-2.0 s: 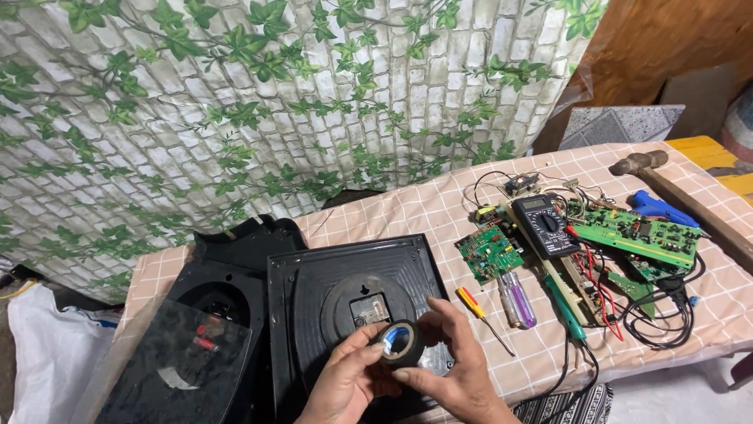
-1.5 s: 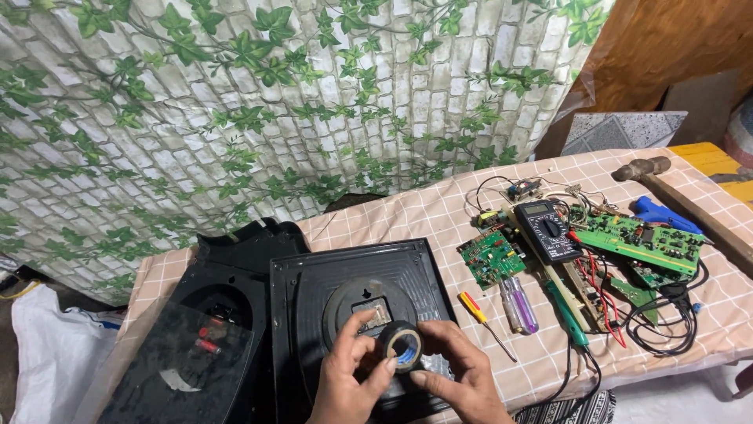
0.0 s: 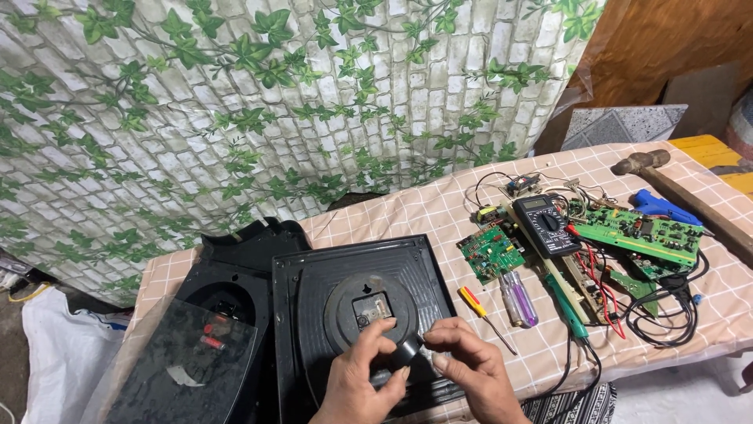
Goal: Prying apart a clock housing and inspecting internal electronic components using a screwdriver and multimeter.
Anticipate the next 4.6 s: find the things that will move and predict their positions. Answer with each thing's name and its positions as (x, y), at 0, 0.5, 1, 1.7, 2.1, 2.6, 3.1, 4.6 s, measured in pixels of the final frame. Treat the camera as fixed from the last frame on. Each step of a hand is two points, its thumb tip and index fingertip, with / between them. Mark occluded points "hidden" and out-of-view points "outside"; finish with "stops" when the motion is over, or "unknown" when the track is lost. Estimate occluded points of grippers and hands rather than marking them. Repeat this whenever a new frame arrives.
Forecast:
roll of black electrical tape: (406, 352) (404, 380) (402, 390) (396, 387) (397, 395) (397, 410) (393, 419) outside
left hand: (404, 371)/(394, 322) (400, 358)/(406, 337) (406, 367)/(405, 354) (404, 368)/(404, 365) (408, 376)/(408, 373) (409, 388)/(412, 389) (409, 397)/(411, 401) (419, 403)/(419, 402)
right hand: (438, 361)/(427, 343) (433, 375)/(422, 362) (432, 383)/(428, 380) (424, 380)/(430, 388) (428, 394)/(433, 396) (435, 405)/(435, 407) (442, 414)/(435, 410) (455, 399)/(446, 378)

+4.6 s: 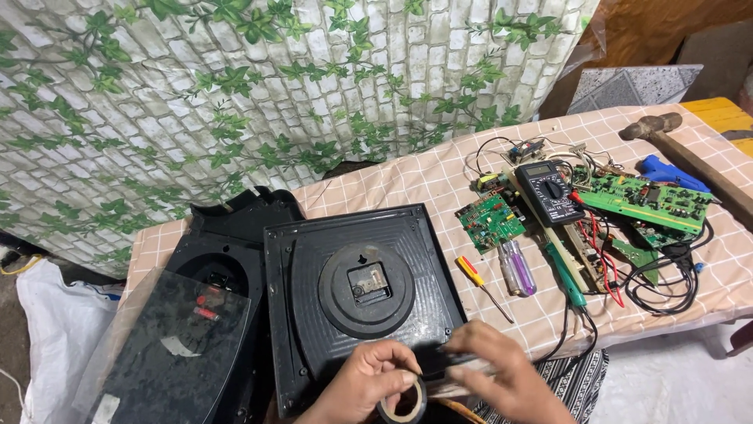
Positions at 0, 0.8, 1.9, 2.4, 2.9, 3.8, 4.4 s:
roll of black electrical tape: (402, 398) (400, 400) (408, 402) (413, 395) (412, 395) (418, 416) (413, 385)
left hand: (416, 377)/(416, 375) (414, 379)/(415, 376) (419, 390)/(425, 387) (420, 382)/(423, 374) (415, 375)/(420, 371) (430, 409)/(431, 400) (411, 372)/(409, 337)
right hand: (452, 374)/(443, 353) (434, 391)/(429, 376) (438, 385)/(437, 395) (440, 374)/(442, 385) (434, 380)/(430, 376) (435, 389)/(439, 400) (468, 356)/(470, 362)

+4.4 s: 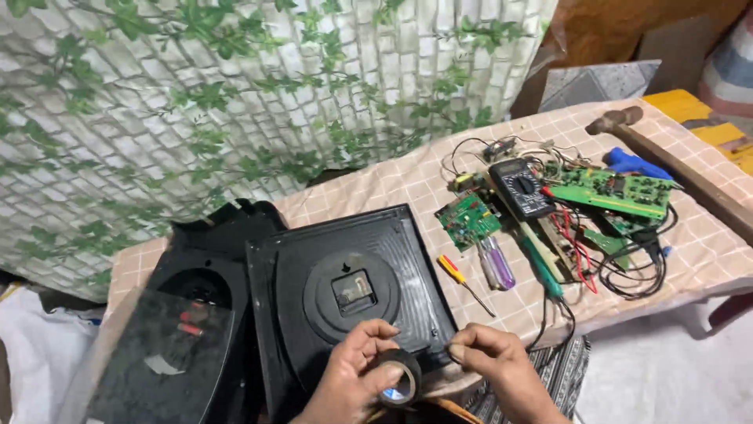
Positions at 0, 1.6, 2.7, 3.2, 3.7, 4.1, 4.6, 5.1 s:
roll of black electrical tape: (397, 378) (601, 240) (590, 245) stops
square black wall clock: (346, 299) (346, 299) (346, 299) (346, 299) (346, 299) (346, 299) (353, 300) (366, 302)
short strip of black tape: hidden hidden (423, 337) (402, 330) (382, 328) (367, 333) (326, 357) (312, 374)
left hand: (396, 367)/(393, 334) (607, 274)/(613, 263) (413, 342)/(414, 342) (380, 331)/(378, 337) (371, 331)/(368, 337) (340, 333)/(342, 336) (274, 380)/(245, 341) (290, 377)/(296, 361)

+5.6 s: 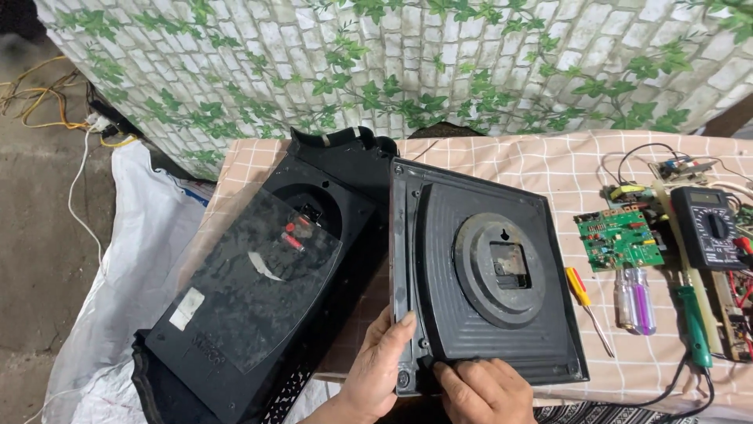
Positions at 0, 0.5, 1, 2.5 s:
left hand: (407, 318)/(415, 297) (426, 342)/(430, 314) (426, 361)/(418, 347) (418, 367)/(426, 339)

